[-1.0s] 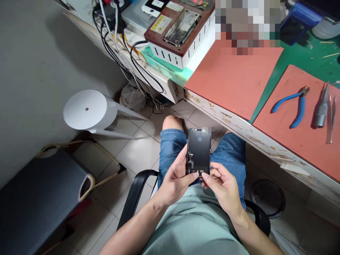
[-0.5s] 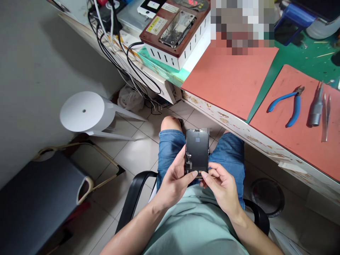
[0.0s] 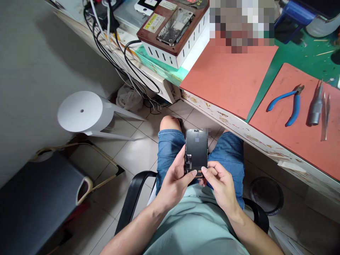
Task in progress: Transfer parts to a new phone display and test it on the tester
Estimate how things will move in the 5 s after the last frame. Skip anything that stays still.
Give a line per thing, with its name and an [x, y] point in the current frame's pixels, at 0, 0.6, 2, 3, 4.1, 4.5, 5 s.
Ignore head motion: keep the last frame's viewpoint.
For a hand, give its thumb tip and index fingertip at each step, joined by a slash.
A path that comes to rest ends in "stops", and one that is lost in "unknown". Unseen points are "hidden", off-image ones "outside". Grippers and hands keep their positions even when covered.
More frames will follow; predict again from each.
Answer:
black phone display assembly: [197, 152] [195, 152] [202, 161] [201, 161] [204, 159] [209, 165] [210, 168]
left hand: [199, 169]/[191, 143] [202, 165]/[189, 141] [203, 173]/[195, 149] [204, 173]/[195, 149] [205, 169]/[195, 147] [209, 176]/[200, 152] [209, 181]/[200, 155]
right hand: [203, 168]/[203, 172] [205, 166]/[201, 169] [202, 163]/[204, 151] [204, 163]/[204, 150] unknown

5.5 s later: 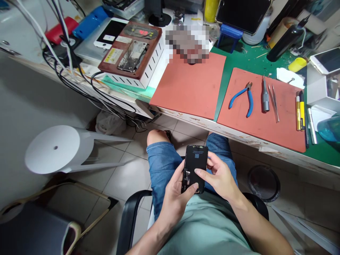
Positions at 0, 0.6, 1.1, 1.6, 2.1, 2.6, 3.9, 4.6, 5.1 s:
black phone display assembly: [195, 169] [196, 169] [193, 168] [202, 168] [200, 168] [200, 169] [199, 171] stops
left hand: [197, 183]/[187, 159] [199, 183]/[188, 158] [197, 180]/[187, 156] [204, 183]/[195, 158] [203, 183]/[193, 158] [203, 184]/[193, 159] [201, 182]/[190, 160] stops
right hand: [195, 170]/[196, 153] [196, 163]/[197, 154] [261, 164]/[265, 175] [198, 169]/[201, 156] [199, 172]/[200, 157] [201, 168]/[202, 155] [213, 156]/[209, 162] [213, 156]/[209, 156] [213, 156]/[210, 157]

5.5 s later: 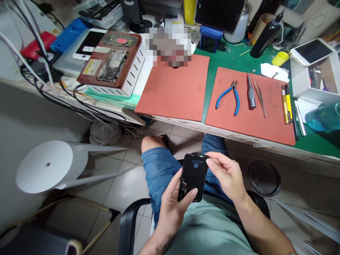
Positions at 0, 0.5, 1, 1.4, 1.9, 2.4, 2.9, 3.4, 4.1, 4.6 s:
black phone display assembly: [193, 177] [192, 177] [193, 179] [192, 182] [191, 179] [192, 176] [195, 184] [197, 190] [200, 191] [196, 185]
left hand: [194, 188]/[184, 167] [194, 189]/[183, 166] [181, 191]/[184, 170] [174, 176]/[188, 166] [193, 193]/[193, 174] [193, 190]/[190, 174] [194, 202]/[196, 178] [201, 206]/[202, 182] [204, 206]/[201, 178] [201, 198]/[195, 172]
right hand: [208, 160]/[204, 157] [204, 168]/[200, 164] [203, 168]/[201, 173] [201, 170]/[200, 175] [209, 171]/[204, 166] [207, 171]/[206, 164] [208, 185]/[198, 182] [217, 186]/[209, 191] [214, 184]/[213, 190] [215, 180]/[208, 182]

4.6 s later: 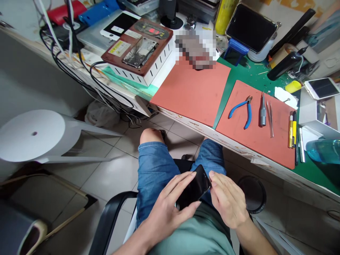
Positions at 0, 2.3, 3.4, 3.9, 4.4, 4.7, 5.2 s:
black phone display assembly: [194, 188] [153, 176] [150, 163] [181, 83] [170, 80] [157, 93] [159, 122]
left hand: [195, 203]/[196, 175] [131, 177]/[141, 155] [71, 178]/[106, 145] [127, 138]/[129, 132] unknown
right hand: [213, 187]/[208, 187] [180, 163]/[190, 147] [149, 178]/[153, 144] [180, 92]/[187, 74] [167, 92]/[184, 66] [149, 108]/[177, 77] [172, 132]/[171, 140]

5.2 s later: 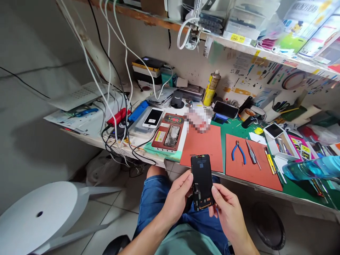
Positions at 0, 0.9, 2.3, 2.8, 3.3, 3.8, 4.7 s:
black phone display assembly: [202, 182] [211, 161] [210, 152] [214, 151] [213, 150] [213, 149] [217, 147]
left hand: [195, 173]/[204, 169] [211, 156]/[207, 138] [208, 145]/[197, 136] [208, 143]/[202, 137] [206, 144]/[204, 140] [206, 142]/[211, 138] [208, 144]/[207, 138]
right hand: [212, 187]/[206, 190] [219, 167]/[210, 171] [219, 163]/[219, 161] [222, 159]/[222, 158] [227, 161]/[227, 156] [226, 163]/[227, 157] [227, 150]/[218, 154]

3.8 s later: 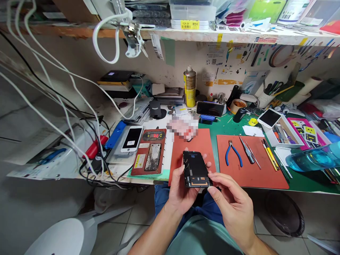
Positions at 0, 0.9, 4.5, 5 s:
black phone display assembly: [196, 169] [204, 160] hidden [210, 147]
dark display tester with small screen: [117, 76] [117, 76] [111, 75] [104, 74]
right hand: [211, 188]/[210, 181] [213, 166]/[208, 166] [116, 78]/[118, 73] [111, 77]/[119, 75]

